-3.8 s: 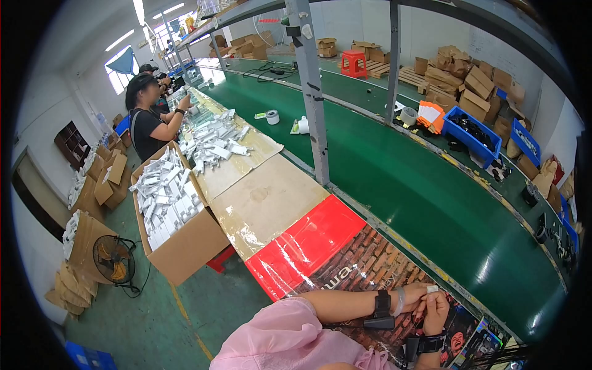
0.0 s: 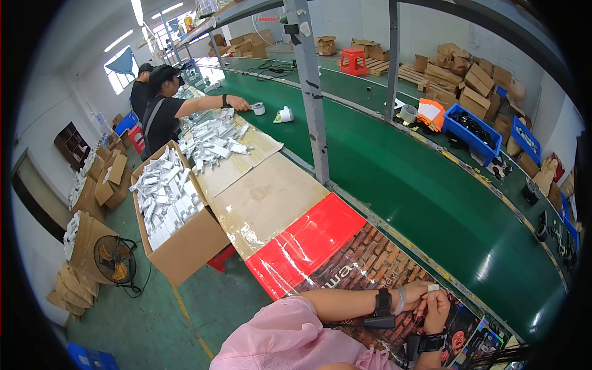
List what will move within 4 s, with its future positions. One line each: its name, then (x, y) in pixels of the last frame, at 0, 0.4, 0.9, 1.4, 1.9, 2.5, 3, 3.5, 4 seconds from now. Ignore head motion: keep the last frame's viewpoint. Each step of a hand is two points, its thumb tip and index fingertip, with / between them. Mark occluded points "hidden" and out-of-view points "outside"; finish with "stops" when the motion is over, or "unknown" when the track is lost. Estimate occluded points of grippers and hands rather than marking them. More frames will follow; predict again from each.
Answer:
left hand: (432, 289)/(443, 292) (432, 287)/(443, 292) (433, 288)/(443, 292) (432, 289)/(443, 291) (423, 296)/(433, 295) (419, 277)/(428, 282) (415, 276)/(425, 282) (414, 277)/(419, 282) (434, 279)/(436, 284)

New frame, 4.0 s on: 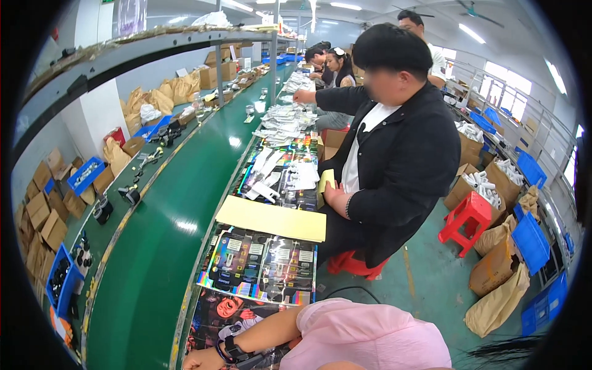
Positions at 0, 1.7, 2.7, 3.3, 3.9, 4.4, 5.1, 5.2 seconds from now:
left hand: (187, 349)/(190, 344) (183, 364)/(195, 348) (185, 327)/(192, 315) (186, 302)/(197, 289) (188, 352)/(195, 341) (195, 366)/(197, 352) (197, 367)/(198, 353) unknown
right hand: outside (263, 317)/(276, 324) (250, 314)/(264, 319) (249, 316)/(258, 319) (257, 316)/(267, 321) (261, 297)/(260, 309) (261, 298)/(258, 309) (258, 299)/(255, 311)

